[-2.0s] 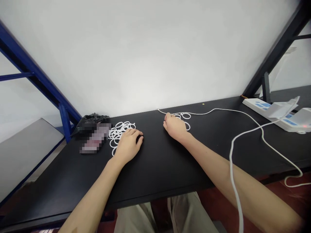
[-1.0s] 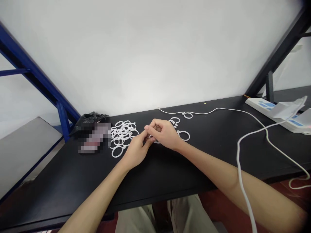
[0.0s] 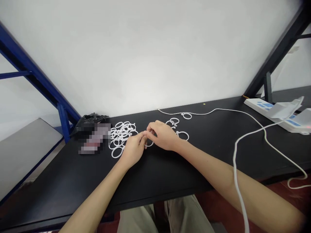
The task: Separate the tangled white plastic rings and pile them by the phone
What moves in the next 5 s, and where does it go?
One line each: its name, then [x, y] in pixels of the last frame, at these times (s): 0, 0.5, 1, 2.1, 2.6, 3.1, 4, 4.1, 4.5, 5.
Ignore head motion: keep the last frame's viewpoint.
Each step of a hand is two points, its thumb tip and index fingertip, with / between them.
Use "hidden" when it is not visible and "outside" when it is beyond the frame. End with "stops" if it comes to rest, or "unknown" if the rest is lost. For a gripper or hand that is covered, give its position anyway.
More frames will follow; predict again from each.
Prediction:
white plastic ring: [149, 142] [146, 139] [145, 132] [133, 134] hidden hidden hidden hidden hidden hidden
white plastic ring: [159, 143] [160, 144] [160, 144] [157, 145] [147, 134] [148, 133] [135, 132] [135, 132] hidden hidden
left hand: [147, 134]/[147, 144] [146, 132]/[149, 132] [145, 133]/[145, 137] [156, 146]/[156, 149] [145, 134]/[147, 135] [145, 131]/[145, 137] [137, 133]/[135, 136] [136, 134]/[135, 136] [147, 135]/[149, 134] [146, 132]/[145, 138]
right hand: [145, 132]/[150, 135] [144, 131]/[159, 137] [146, 127]/[157, 135] [148, 127]/[151, 130] [146, 126]/[153, 132] [148, 123]/[157, 136] [154, 131]/[156, 129] [155, 130]/[156, 130] [144, 130]/[146, 131] [147, 125]/[151, 135]

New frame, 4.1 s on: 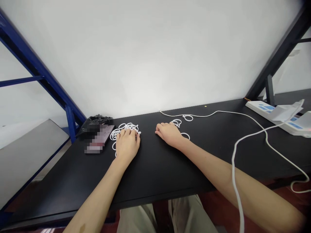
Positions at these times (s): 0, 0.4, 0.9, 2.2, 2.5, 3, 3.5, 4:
white plastic ring: hidden [148, 134] [147, 132] [138, 133] hidden hidden hidden hidden
white plastic ring: [173, 125] [173, 125] [173, 125] [173, 125] [170, 123] [165, 130] [155, 135] [154, 139]
white plastic ring: [177, 122] [177, 122] [177, 122] hidden hidden hidden [157, 137] [153, 135]
left hand: [139, 135]/[137, 137] [150, 136]/[151, 135] [148, 133]/[148, 139] [139, 136]/[138, 138] [139, 136]/[137, 137] [143, 136]/[142, 138] [152, 139]/[153, 137] [154, 141]/[156, 143]
right hand: [157, 131]/[158, 131] [147, 131]/[149, 132] [149, 126]/[153, 136] [169, 114]/[173, 122] [167, 122]/[173, 121] [163, 124]/[169, 126] [151, 128]/[158, 133] [151, 126]/[158, 136]

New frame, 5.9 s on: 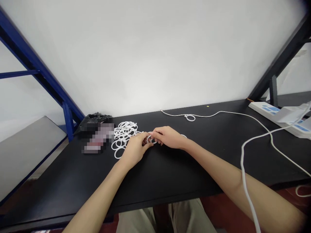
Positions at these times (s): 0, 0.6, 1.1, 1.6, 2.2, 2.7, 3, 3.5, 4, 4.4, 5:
white plastic ring: [150, 138] [151, 135] [151, 134] [148, 140] [146, 136] [138, 135] hidden hidden hidden hidden hidden
white plastic ring: [156, 139] [161, 128] hidden hidden hidden [153, 131] [148, 136] [148, 137] [150, 136] [139, 132] hidden
white plastic ring: [191, 118] [191, 118] [191, 118] [191, 118] [191, 118] [191, 118] [191, 118] [191, 118] [191, 118] [177, 120] [155, 124]
left hand: [151, 143]/[151, 142] [152, 138]/[154, 136] [149, 133]/[148, 132] [148, 132]/[148, 141] [143, 131]/[145, 133] [137, 132]/[137, 128] [146, 133]/[149, 130] [147, 132]/[149, 132] [153, 139]/[152, 130] [138, 134]/[135, 124] [148, 135]/[146, 124]
right hand: [151, 133]/[153, 141] [161, 131]/[159, 127] [150, 130]/[152, 136] [147, 132]/[149, 134] [149, 131]/[151, 129] [154, 136]/[153, 137] [150, 129]/[148, 132] [149, 130]/[149, 132] [150, 129]/[151, 133] [179, 117]/[183, 115] [156, 128]/[151, 120]

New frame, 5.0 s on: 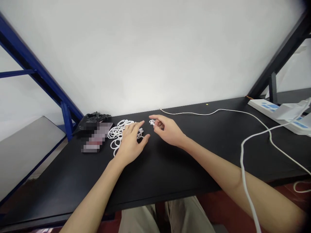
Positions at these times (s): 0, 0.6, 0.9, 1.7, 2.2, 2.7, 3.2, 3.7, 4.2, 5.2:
white plastic ring: [153, 122] [151, 135] [150, 135] [137, 132] hidden hidden hidden hidden hidden hidden
white plastic ring: [182, 137] [182, 137] [182, 137] hidden hidden [178, 141] [158, 138] [148, 135] [144, 131] [144, 130]
left hand: [147, 134]/[145, 123] [152, 138]/[152, 129] [152, 138]/[149, 133] [136, 130]/[131, 122] [148, 135]/[150, 134] [146, 134]/[148, 136] [147, 135]/[149, 136] [153, 139]/[150, 128] [149, 133]/[146, 125] [148, 130]/[148, 125]
right hand: [155, 127]/[150, 119] [145, 132]/[145, 133] [148, 129]/[148, 131] [158, 126]/[159, 129] [154, 129]/[155, 134] [160, 140]/[167, 133] [157, 139]/[153, 140] [148, 130]/[145, 127] [150, 126]/[147, 125] [148, 128]/[156, 139]

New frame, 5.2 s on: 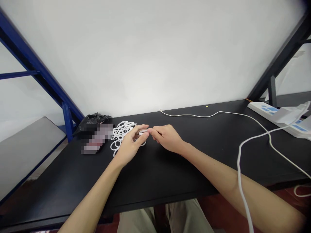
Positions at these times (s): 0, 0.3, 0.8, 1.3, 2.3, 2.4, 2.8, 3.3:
white plastic ring: [144, 132] [144, 131] [145, 131] [144, 131] [142, 131] [140, 129] [135, 129] hidden
left hand: [148, 132]/[148, 127] [148, 133]/[148, 126] [148, 133]/[149, 126] [148, 134]/[149, 126] [147, 132]/[146, 125] [144, 131]/[141, 123] [137, 131]/[133, 125] [147, 134]/[141, 124]
right hand: [149, 129]/[156, 141] [149, 130]/[155, 140] [148, 131]/[155, 140] [148, 130]/[155, 139] [150, 129]/[154, 138] [151, 127]/[155, 136] [153, 135]/[154, 137] [151, 137]/[153, 139]

